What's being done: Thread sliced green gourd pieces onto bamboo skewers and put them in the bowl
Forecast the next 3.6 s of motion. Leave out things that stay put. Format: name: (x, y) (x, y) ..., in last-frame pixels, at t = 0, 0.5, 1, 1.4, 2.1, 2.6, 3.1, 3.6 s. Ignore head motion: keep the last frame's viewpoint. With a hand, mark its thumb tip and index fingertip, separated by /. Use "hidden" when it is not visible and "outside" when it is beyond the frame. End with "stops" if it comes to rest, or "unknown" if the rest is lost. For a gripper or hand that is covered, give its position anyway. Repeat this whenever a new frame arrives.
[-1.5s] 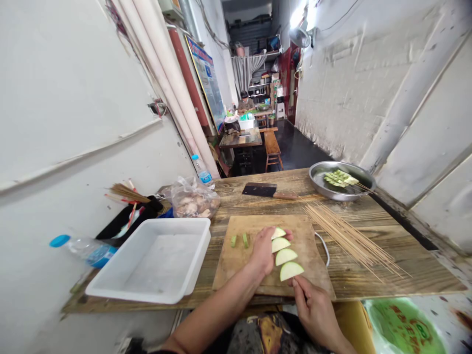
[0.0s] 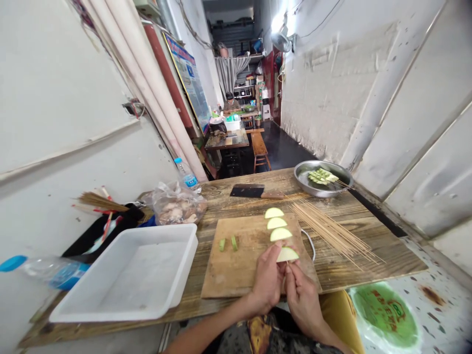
bamboo skewer with gourd slices: (280, 235) (275, 241) (279, 245) (273, 251) stops
half-moon gourd slice: (274, 212) (264, 218) (268, 216) (261, 222) (261, 223) (266, 225) stops
left hand: (281, 241)/(288, 243) (274, 230)/(279, 233) (275, 233)/(283, 238) (269, 223)/(271, 226) (260, 217)/(264, 221) (262, 219)/(268, 221) (260, 217)/(266, 219) (260, 220)/(270, 223)
right hand: (288, 270)/(280, 274) (284, 276)/(277, 283) (285, 275)/(278, 282) (283, 277)/(278, 287) (280, 280)/(276, 291) (283, 279)/(279, 289) stops

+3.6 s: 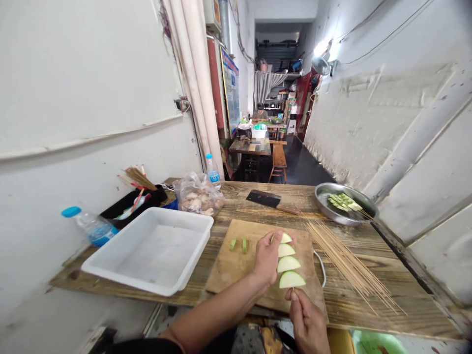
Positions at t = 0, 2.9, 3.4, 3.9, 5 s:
large green gourd slice: (244, 245) (245, 244) (240, 220) (228, 217) (255, 258)
left hand: (283, 230)/(290, 235) (245, 252)/(248, 237) (243, 228)/(240, 219) (222, 217)/(233, 214) (250, 252)/(262, 255)
right hand: (292, 300)/(286, 304) (346, 255)/(345, 259) unknown

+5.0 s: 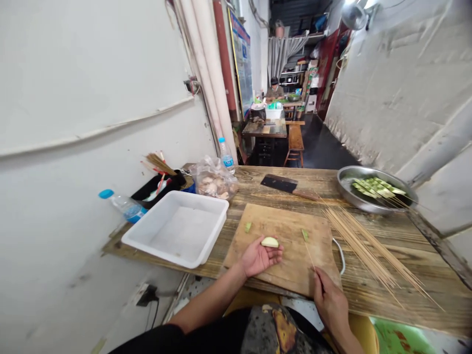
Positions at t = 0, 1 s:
left hand: (265, 236)/(277, 239) (253, 225)/(247, 224)

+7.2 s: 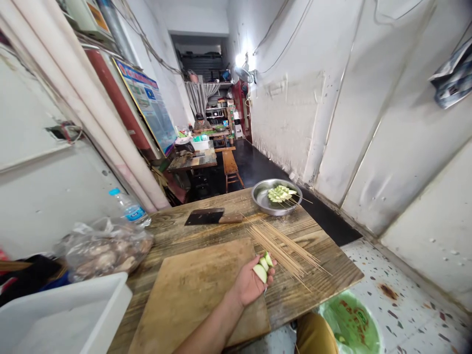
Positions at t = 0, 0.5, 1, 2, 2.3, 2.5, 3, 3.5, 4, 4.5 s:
large green gourd slice: (260, 272) (230, 271) (199, 270) (210, 265) (225, 271) (225, 275) (218, 270) (218, 271) (219, 272) (221, 275)
small green gourd slice: (264, 264) hidden hidden hidden (207, 267) stops
small green gourd slice: (268, 259) hidden hidden hidden (215, 261) stops
thin bamboo skewer: hidden hidden hidden (219, 289) (234, 288) (237, 293) (230, 291) stops
left hand: (262, 256)/(269, 256) (224, 269)/(225, 255) (192, 255)/(202, 254) (205, 254)/(214, 245) (221, 260)/(232, 268) (223, 272)/(229, 268) (214, 261)/(222, 260) (215, 262)/(221, 261) (216, 263)/(223, 262) (216, 264)/(226, 264)

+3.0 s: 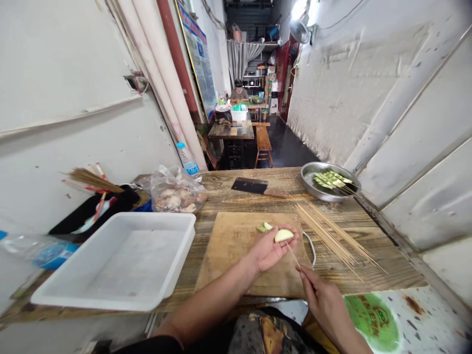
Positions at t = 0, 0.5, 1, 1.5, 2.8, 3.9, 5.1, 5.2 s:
large green gourd slice: (284, 235) (285, 236) (288, 238) (292, 240) (296, 242) (301, 250) (289, 265) (288, 266)
thin bamboo skewer: (294, 256) (296, 257) (296, 257) (299, 258) (299, 258) (302, 265) (282, 252) (281, 252)
left hand: (279, 226)/(289, 228) (281, 227)/(290, 228) (284, 228)/(293, 230) (286, 230)/(298, 232) (293, 234)/(300, 238) (295, 241)/(306, 245) (259, 220)/(267, 220) (260, 219)/(267, 219)
right hand: (303, 277)/(295, 268) (305, 278)/(297, 269) (305, 278)/(296, 268) (306, 276)/(295, 266) (305, 272)/(294, 272) (309, 286)/(299, 288) (296, 279)/(287, 284) (294, 278)/(286, 283)

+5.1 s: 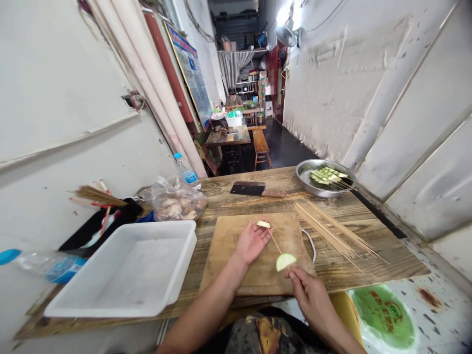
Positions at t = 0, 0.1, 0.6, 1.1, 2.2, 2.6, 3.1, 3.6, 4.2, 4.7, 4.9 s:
large green gourd slice: (285, 262) (284, 262) (284, 261) (286, 261) (286, 261) (288, 255) (300, 252) (293, 256) (286, 261) stops
small green gourd slice: (263, 224) (262, 225) (265, 226) (268, 227) (275, 229) (283, 238) (297, 242) (289, 246) (281, 252) stops
thin bamboo skewer: (279, 249) (277, 249) (277, 250) (279, 249) (281, 250) (285, 247) (297, 243) (286, 242) (278, 245) stops
left hand: (255, 220)/(264, 220) (257, 220)/(263, 219) (262, 223)/(264, 219) (263, 223)/(267, 221) (274, 229)/(274, 223) (282, 235)/(284, 230) (266, 234)/(266, 221) (267, 218)/(271, 218) (265, 225)/(268, 222) (266, 227)/(268, 226) (267, 228)/(269, 226)
right hand: (292, 274)/(285, 280) (290, 273)/(284, 279) (288, 273)/(282, 275) (290, 272)/(283, 274) (290, 273)/(285, 278) (291, 267)/(285, 271) (302, 263)/(298, 268) (297, 269)/(291, 273) (291, 273)/(285, 279) stops

